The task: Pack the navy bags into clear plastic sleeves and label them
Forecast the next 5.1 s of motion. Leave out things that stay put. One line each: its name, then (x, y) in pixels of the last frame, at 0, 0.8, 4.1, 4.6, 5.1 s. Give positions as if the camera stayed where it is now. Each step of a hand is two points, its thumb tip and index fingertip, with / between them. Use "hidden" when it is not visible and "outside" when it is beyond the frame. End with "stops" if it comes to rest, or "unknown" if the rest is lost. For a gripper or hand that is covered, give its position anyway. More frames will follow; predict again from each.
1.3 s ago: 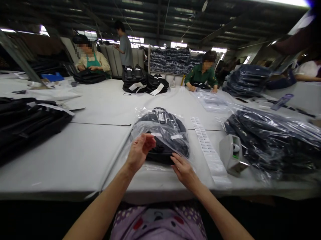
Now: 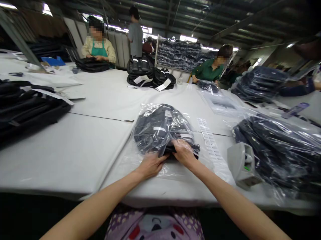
left hand: (163, 162)/(170, 154) (159, 169)/(165, 157) (152, 145)/(164, 137) unknown
right hand: (173, 150)/(172, 145) (175, 150)/(166, 142) (172, 158)/(172, 144) (191, 149)/(189, 141) (177, 151)/(178, 146)

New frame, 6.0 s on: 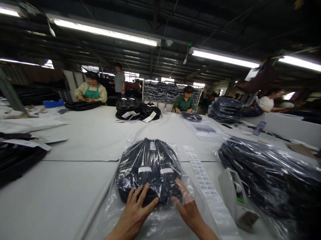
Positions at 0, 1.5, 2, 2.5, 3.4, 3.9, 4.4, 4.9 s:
left hand: (141, 207)/(158, 198) (144, 213)/(154, 207) (160, 190)/(169, 176) (162, 205)/(170, 189) (157, 207)/(170, 193) (160, 205)/(170, 194) (139, 209)/(147, 207) (143, 227)/(148, 205)
right hand: (174, 197)/(175, 180) (167, 206)/(159, 199) (165, 206)/(160, 201) (179, 206)/(173, 199) (167, 207)/(168, 211) (167, 205)/(165, 206) (166, 214)/(167, 215) (170, 218)/(164, 206)

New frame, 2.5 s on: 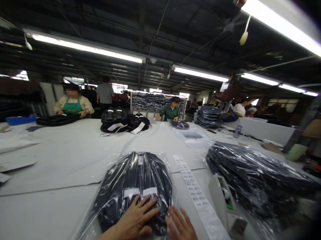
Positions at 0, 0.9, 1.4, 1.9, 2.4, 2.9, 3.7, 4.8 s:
left hand: (151, 228)/(160, 206) (147, 231)/(160, 211) (150, 228)/(160, 212) (125, 238)/(135, 234) outside/(136, 231) outside (126, 237)/(132, 232) (131, 196)/(131, 203)
right hand: (170, 225)/(164, 218) (157, 229)/(159, 233) (157, 227)/(156, 228) (157, 238)/(158, 239) outside/(154, 229) (165, 237)/outside (161, 209)/(155, 206) (157, 188)/(157, 196)

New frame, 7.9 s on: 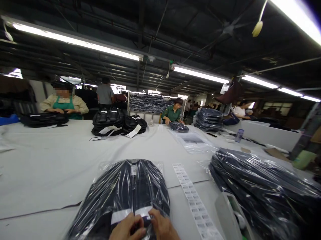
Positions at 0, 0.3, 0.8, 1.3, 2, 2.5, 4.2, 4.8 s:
navy backpack in clear plastic sleeve: (128, 203) (127, 211) (127, 213) (129, 212) (127, 211) stops
left hand: (143, 229)/(140, 232) (140, 225)/(138, 233) (140, 225)/(137, 234) (140, 224)/(138, 231) (140, 225)/(143, 225) outside/(152, 229) outside/(153, 233) outside/(152, 234)
right hand: (153, 221)/(148, 215) (154, 214)/(151, 207) outside/(172, 236) (176, 215)/(175, 221) outside/(146, 235) outside/(154, 226) outside (154, 226)/(153, 226)

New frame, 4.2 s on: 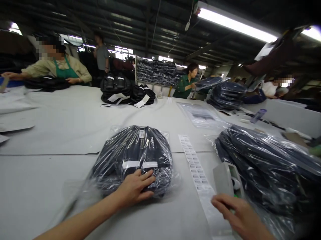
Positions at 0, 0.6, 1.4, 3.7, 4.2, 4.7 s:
navy backpack in clear plastic sleeve: (134, 161) (136, 167) (139, 163) hidden hidden (141, 162)
right hand: (215, 207)/(213, 212) (157, 175)/(156, 175) (146, 174)/(145, 174) (247, 198)/(243, 202) (257, 230)/(250, 234) unknown

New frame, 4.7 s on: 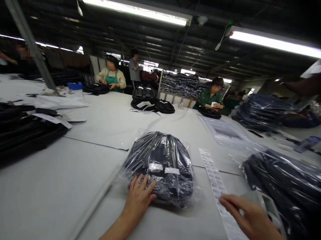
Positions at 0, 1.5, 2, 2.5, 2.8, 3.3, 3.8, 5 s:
navy backpack in clear plastic sleeve: (160, 167) (160, 170) (158, 170) (132, 151) (134, 156) (140, 168) stops
left hand: (152, 193)/(157, 181) (145, 188)/(152, 175) (134, 158)/(126, 154) (149, 110)/(148, 116) unknown

